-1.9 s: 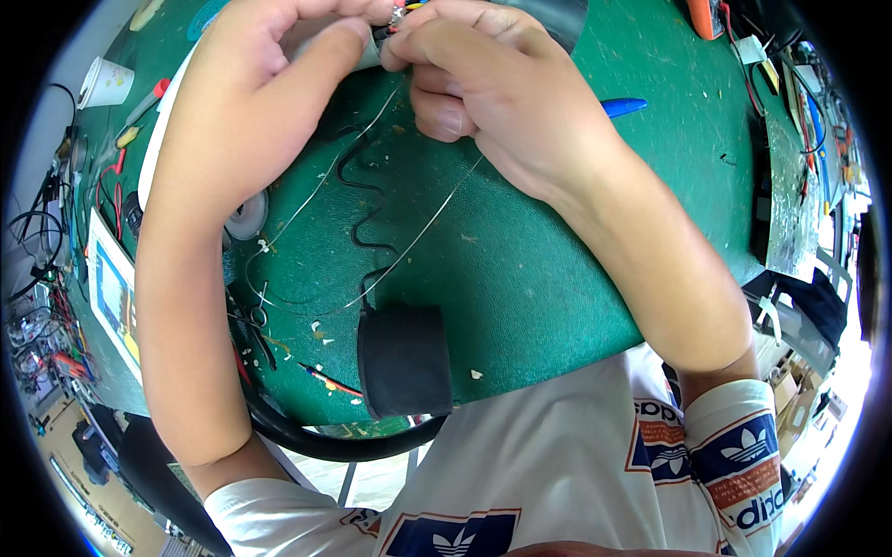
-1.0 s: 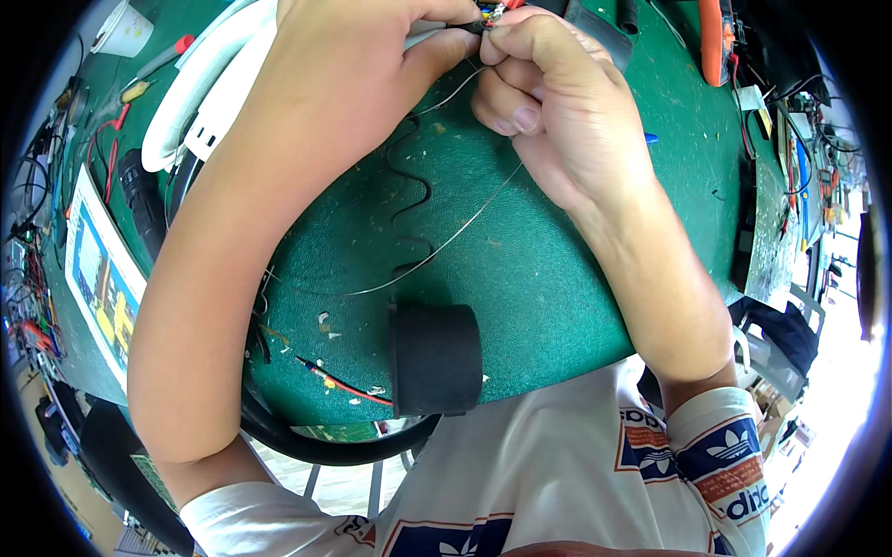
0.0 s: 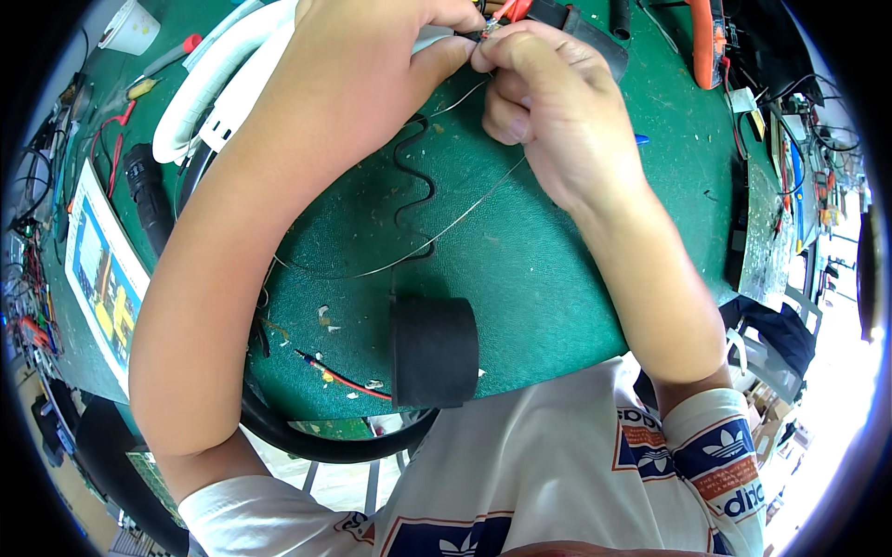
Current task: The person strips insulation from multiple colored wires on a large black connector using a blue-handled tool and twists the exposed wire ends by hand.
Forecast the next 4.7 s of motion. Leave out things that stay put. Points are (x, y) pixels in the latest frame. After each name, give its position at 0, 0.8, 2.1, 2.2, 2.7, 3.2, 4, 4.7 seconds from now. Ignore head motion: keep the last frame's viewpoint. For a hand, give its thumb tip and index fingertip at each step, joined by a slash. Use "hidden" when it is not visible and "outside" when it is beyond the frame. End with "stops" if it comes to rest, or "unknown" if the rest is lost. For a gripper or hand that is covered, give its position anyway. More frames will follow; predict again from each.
blue-handled wire cutters: (641, 139) (641, 139) (611, 79) (611, 63) (573, 87) (564, 89) (560, 88) (556, 87)
large black connector with colored wires: (578, 31) (578, 32) (548, 52) (555, 60) (552, 54) (543, 51) (539, 47) (534, 45)
left hand: (458, 46)/(473, 23) (458, 50)/(479, 29) (452, 51)/(468, 29) (448, 48)/(466, 29) (467, 48)/(484, 32) (462, 54)/(483, 38) (482, 45)/(504, 30) (467, 57)/(479, 40)
right hand: (494, 42)/(477, 59) (507, 38)/(487, 51) (583, 62)/(598, 29) (579, 55)/(608, 52) (577, 99)/(602, 125) (576, 106)/(608, 129) (579, 110)/(613, 126) (571, 97)/(592, 111)

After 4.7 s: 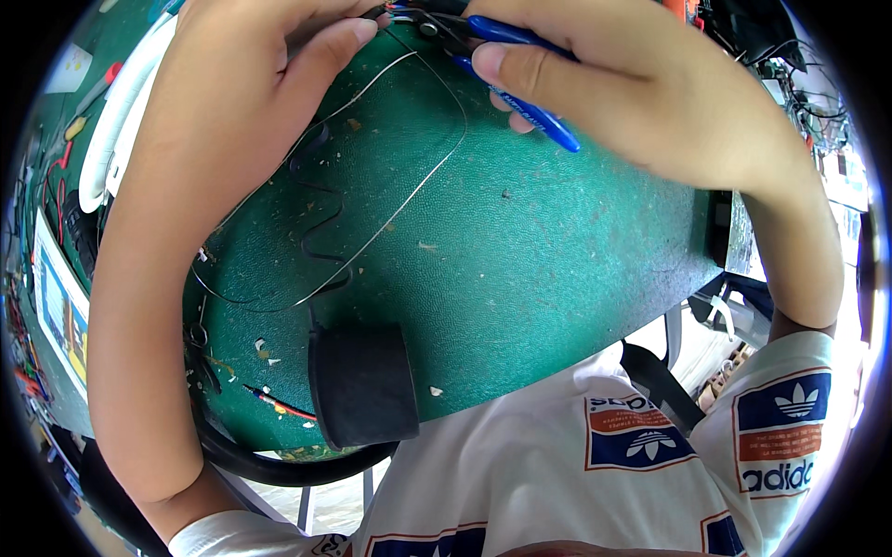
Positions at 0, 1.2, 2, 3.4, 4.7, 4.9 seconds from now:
blue-handled wire cutters: (481, 53) (475, 13) (469, 74) (456, 72) (451, 78) (447, 76)
large black connector with colored wires: (453, 8) hidden (474, 1) (489, 1) stops
left hand: (370, 36)/(383, 13) (359, 36)/(374, 17) (395, 22)/outside (373, 27)/(383, 12) (357, 37)/(375, 10) (362, 36)/(376, 9)
right hand: (498, 61)/(535, 78) (464, 23)/(534, 46) (454, 82)/(453, 108) (445, 83)/(428, 95) (441, 61)/(433, 115) (438, 59)/(422, 113)

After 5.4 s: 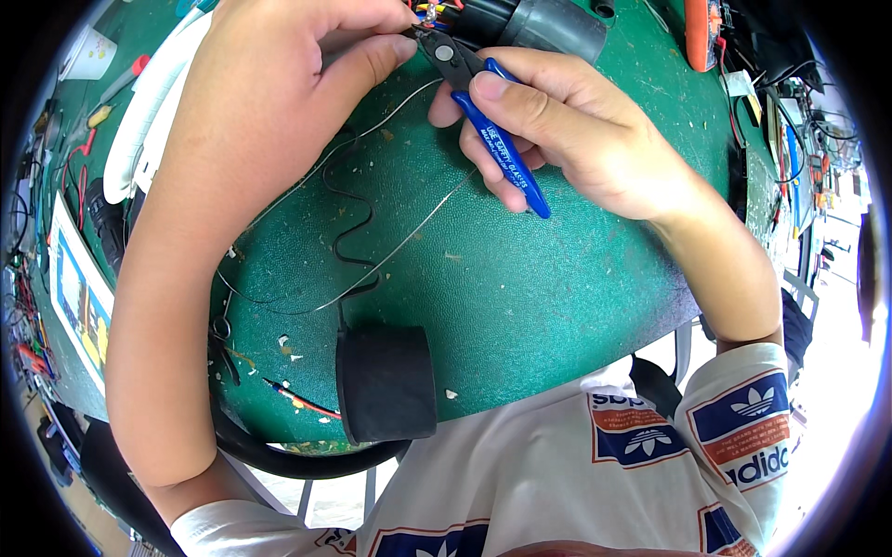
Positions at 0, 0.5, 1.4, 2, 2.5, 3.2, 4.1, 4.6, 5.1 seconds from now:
blue-handled wire cutters: (477, 103) (576, 167) (553, 169) (553, 169) (553, 169) (553, 169) (614, 139) (545, 38) (541, 37)
large black connector with colored wires: (527, 22) (528, 38) (519, 50) (507, 42) (514, 40) (520, 39) (525, 32) (500, 46) (500, 46)
left hand: (420, 56)/(435, 22) (423, 37)/(422, 19) (405, 50)/(423, 19) (436, 13)/outside (426, 20)/outside (432, 15)/outside (414, 30)/(412, 7) (428, 34)/(427, 7) (429, 33)/(430, 12)
right hand: (473, 79)/(441, 129) (562, 207)/(557, 148) (494, 33)/outside outside outside outside (626, 188)/(650, 156) (604, 70)/(602, 30) (566, 49)/(572, 7)

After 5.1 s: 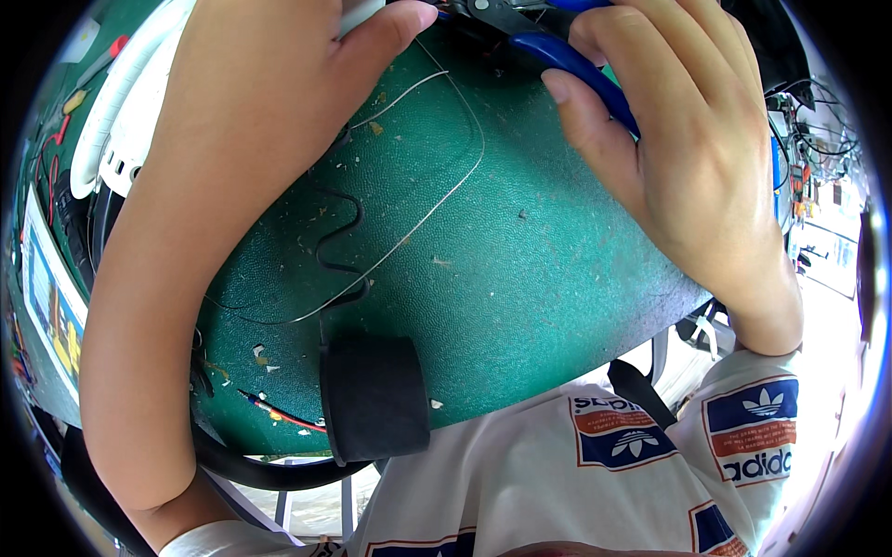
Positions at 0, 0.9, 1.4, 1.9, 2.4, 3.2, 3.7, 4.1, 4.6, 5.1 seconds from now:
blue-handled wire cutters: (546, 36) (546, 37) (543, 41) (531, 43) (541, 37) (541, 32) (549, 32) (546, 24) (560, 180) (551, 174)
large black connector with colored wires: (505, 42) (505, 45) (502, 47) (495, 47) (501, 47) (508, 42) (505, 46) (504, 46) (525, 33) (527, 8)
left hand: (431, 23)/(435, 1) (449, 15)/outside (417, 37)/(420, 13) (416, 42)/(423, 15) (397, 35)/(410, 3) (405, 18)/(420, 10) (403, 19)/(417, 6) (398, 14)/(409, 1) (405, 21)/(407, 1) (416, 32)/outside
right hand: (566, 50)/(582, 9) (585, 76)/(603, 37) (596, 104)/(608, 47) (602, 131)/(607, 55) (589, 146)/(582, 49) (575, 140)/(561, 44) (567, 124)/(555, 40) (563, 112)/(552, 44) (567, 209)/(561, 137) (540, 49)/outside

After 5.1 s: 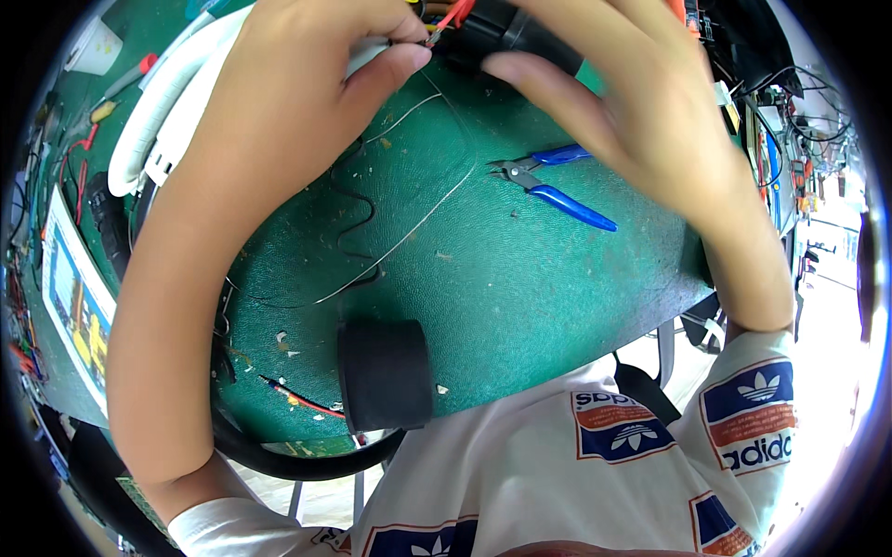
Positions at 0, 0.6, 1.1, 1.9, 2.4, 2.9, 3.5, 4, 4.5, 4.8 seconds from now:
large black connector with colored wires: (513, 31) (491, 17) (484, 13) (503, 34) (505, 53) (507, 74) (505, 74) (510, 71) stops
left hand: (418, 57)/(428, 27) (386, 81)/(393, 50) (383, 80)/(398, 59) (405, 44)/(398, 42) (349, 50)/(350, 48) (395, 46)/(397, 28) (392, 38)/(389, 29) (399, 39)/(407, 17) (432, 35)/(433, 20) (430, 35)/(430, 24)
right hand: (527, 66)/outside (482, 65)/(470, 44) (468, 63)/(451, 47) (449, 51)/(441, 48) (452, 35)/(432, 42) (481, 18)/(485, 34) (467, 24)/(512, 45) (507, 19)/(505, 26) (505, 20)/(490, 14) (503, 16)/(490, 14)

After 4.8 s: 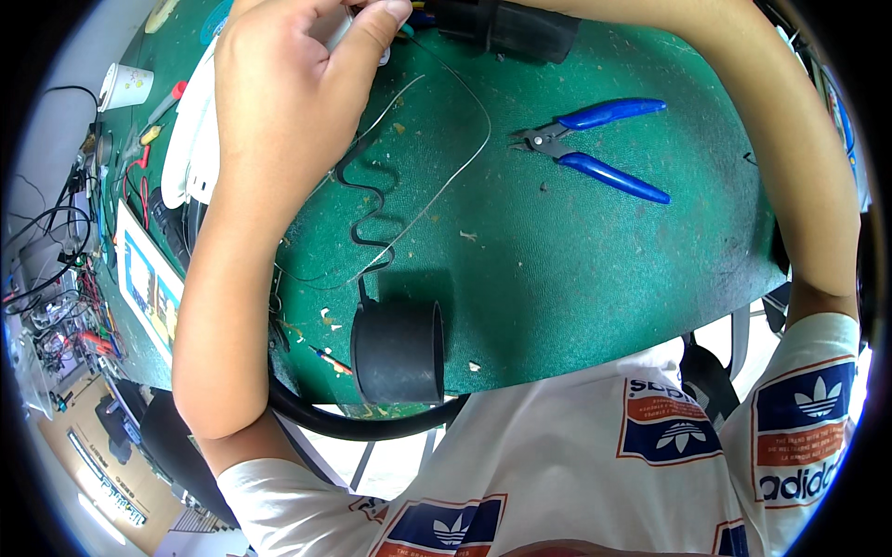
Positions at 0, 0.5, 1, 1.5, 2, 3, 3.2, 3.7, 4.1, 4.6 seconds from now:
blue-handled wire cutters: (577, 142) (577, 142) (577, 142) (577, 142) (577, 142) (577, 142) (577, 142) (625, 127) outside outside
large black connector with colored wires: (499, 25) (502, 23) (505, 24) (504, 22) (504, 23) (502, 24) (488, 16) (487, 8) (486, 26) (486, 22)
left hand: (402, 12)/(398, 2) (402, 19)/(393, 5) (399, 10)/(393, 2) (392, 1)/outside outside (389, 1)/outside (384, 34)/(373, 15) (393, 20)/(375, 10) (392, 17)/(371, 2) (393, 14)/(371, 1)
right hand: outside outside outside outside outside outside (489, 54)/outside (641, 157)/(608, 83) (578, 31)/outside (575, 16)/outside

